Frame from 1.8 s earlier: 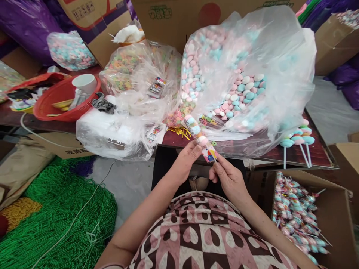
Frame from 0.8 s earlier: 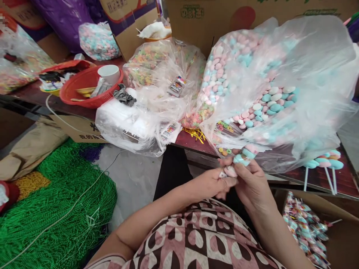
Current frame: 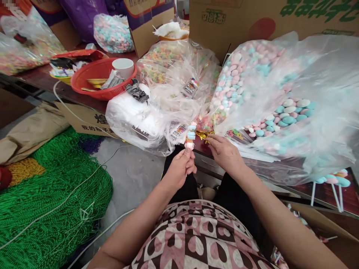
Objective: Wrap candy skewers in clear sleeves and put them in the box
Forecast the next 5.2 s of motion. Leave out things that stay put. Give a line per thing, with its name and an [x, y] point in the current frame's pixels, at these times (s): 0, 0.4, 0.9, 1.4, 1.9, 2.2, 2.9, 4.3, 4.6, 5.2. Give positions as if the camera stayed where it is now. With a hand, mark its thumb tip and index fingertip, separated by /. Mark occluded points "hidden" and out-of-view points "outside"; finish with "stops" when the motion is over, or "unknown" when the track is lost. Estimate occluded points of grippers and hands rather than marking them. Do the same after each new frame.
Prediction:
pink and blue candy skewer in clear sleeve: [191, 140] [189, 140] [209, 137] [213, 138] [226, 153] [225, 147] [226, 148] [214, 192] [258, 202] hidden
gold twist tie: hidden [213, 136] [210, 148] [205, 151] [218, 167] [218, 160] [218, 162] [235, 185] hidden hidden
left hand: [192, 148]/[193, 158] [190, 147]/[193, 156] [212, 149]/[209, 157] [211, 150]/[212, 160] [218, 164]/[214, 177] [217, 155]/[217, 168] [218, 155]/[219, 143] [227, 198]/[231, 193] [250, 193]/[256, 183] [204, 147]/[208, 145]
right hand: [209, 144]/[203, 140] [213, 135]/[210, 135] [218, 148]/[219, 147] [215, 155]/[215, 156] [219, 164]/[210, 158] [220, 158]/[217, 161] [221, 162]/[219, 165] [240, 182]/[233, 184] [277, 210]/[262, 211] unknown

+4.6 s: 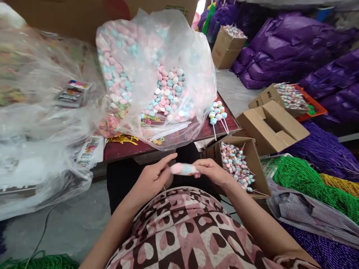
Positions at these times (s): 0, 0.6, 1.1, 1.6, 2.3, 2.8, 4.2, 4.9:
clear printed sleeve: hidden hidden [95, 153] [148, 160] [154, 160] [167, 159] [148, 151] [150, 158]
blue, white and green candy skewer: [213, 119] [213, 119] [213, 119] [213, 119] [213, 119] [213, 119] [212, 132] [185, 151]
left hand: [170, 170]/[175, 157] [114, 158]/[123, 152] [86, 148]/[88, 151] [135, 169]/[138, 167] [143, 158]/[147, 166] [157, 157]/[156, 163] [139, 151]/[145, 156] [135, 155]/[144, 157]

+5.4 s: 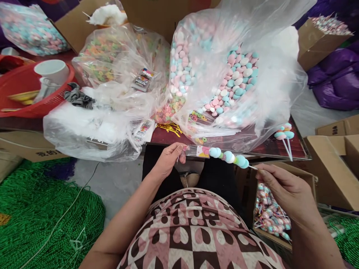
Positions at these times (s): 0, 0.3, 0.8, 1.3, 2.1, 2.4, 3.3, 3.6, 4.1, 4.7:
clear printed sleeve: [195, 151] [197, 153] [198, 153] [192, 150] [186, 145] [181, 140] [179, 139] [180, 139] [179, 140] [178, 146]
blue, white and green candy skewer: [229, 158] [226, 158] [221, 159] [211, 158] [199, 157] [192, 151] [186, 147] [186, 145] [186, 146] [186, 154]
left hand: [184, 145]/[187, 149] [185, 147]/[189, 151] [187, 147]/[187, 153] [167, 134]/[188, 126] [197, 144]/[196, 143] [192, 139]/[195, 139] [187, 138]/[193, 140] [191, 140]/[196, 143] [188, 139]/[192, 142] [175, 132]/[182, 132]
right hand: [258, 173]/[252, 168] [253, 172]/[248, 168] [243, 173]/[240, 170] [230, 172]/[228, 170] [217, 173]/[213, 173] [210, 167]/[207, 167] [200, 162]/[197, 165] [201, 160]/[196, 165] [198, 164]/[195, 166] [198, 167]/[193, 166]

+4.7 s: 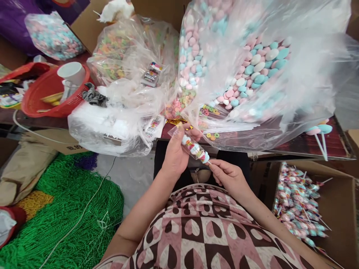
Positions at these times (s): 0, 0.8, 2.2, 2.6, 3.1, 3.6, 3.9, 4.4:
clear printed sleeve: [188, 142] [200, 135] [196, 136] [193, 138] [200, 138] [208, 137] [212, 136] [212, 137]
blue, white and green candy skewer: [196, 150] [204, 141] [199, 142] [196, 142] [201, 144] [207, 143] [211, 142] [211, 142]
left hand: [185, 128]/[193, 127] [206, 143]/[215, 144] [215, 152]/[220, 143] [208, 150]/[217, 145] [212, 156]/[213, 157] [213, 157]/[215, 153] [213, 152]/[213, 150] [213, 157]/[218, 151]
right hand: [209, 164]/[203, 162] [210, 162]/[202, 161] [208, 167]/[201, 156] [209, 166]/[203, 152] [215, 155]/[208, 152] [217, 156]/[213, 157] [217, 156]/[214, 156] [217, 153]/[213, 151]

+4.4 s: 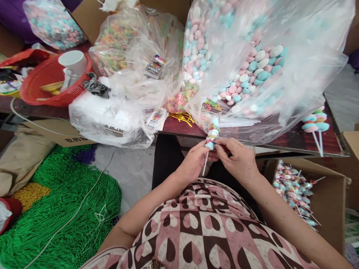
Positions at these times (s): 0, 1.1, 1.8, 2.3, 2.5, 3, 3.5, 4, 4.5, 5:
clear printed sleeve: [213, 130] [215, 134] [216, 138] [215, 136] [214, 134] [215, 134] [217, 134] [216, 134] [214, 139] [199, 130]
blue, white and green candy skewer: [212, 134] [214, 138] [215, 142] [214, 140] [213, 138] [215, 138] [216, 139] [216, 138] [213, 144] [202, 135]
left hand: [214, 149]/[219, 144] [213, 149]/[213, 149] [216, 150]/[214, 155] [216, 146]/[216, 153] [216, 146]/[214, 149] [218, 147]/[214, 149] [220, 150]/[215, 149] [219, 152]/[219, 151] [212, 145]/[217, 148] [205, 130]/[210, 132]
right hand: [217, 145]/[213, 144] [220, 151]/[217, 152] [219, 155]/[217, 156] [219, 150]/[218, 149] [218, 150]/[215, 147] [221, 149]/[217, 149] [223, 150]/[220, 151] [224, 152]/[220, 153] [219, 160]/[215, 161] [210, 165]/[204, 162]

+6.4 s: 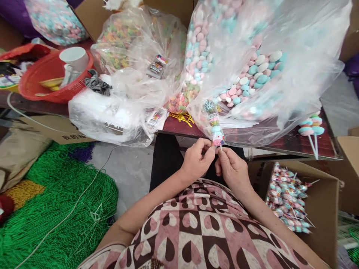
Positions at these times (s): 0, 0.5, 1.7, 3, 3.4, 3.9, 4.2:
clear printed sleeve: [214, 123] [211, 124] [201, 129] [198, 134] [198, 131] [213, 150] [217, 130]
blue, white and green candy skewer: [216, 132] [213, 132] [204, 133] [202, 140] [202, 140] [213, 158] [214, 134]
left hand: [214, 148]/[212, 149] [211, 144]/[208, 142] [210, 150]/[213, 154] [204, 135]/[220, 133] [217, 142]/[221, 137] [214, 162]/[217, 178] [212, 149]/[209, 150]
right hand: [219, 150]/[211, 152] [216, 155]/[209, 155] [218, 151]/[211, 144] [211, 156]/[206, 161] [207, 157]/[204, 165] [223, 142]/[205, 133] [207, 135]/[208, 128]

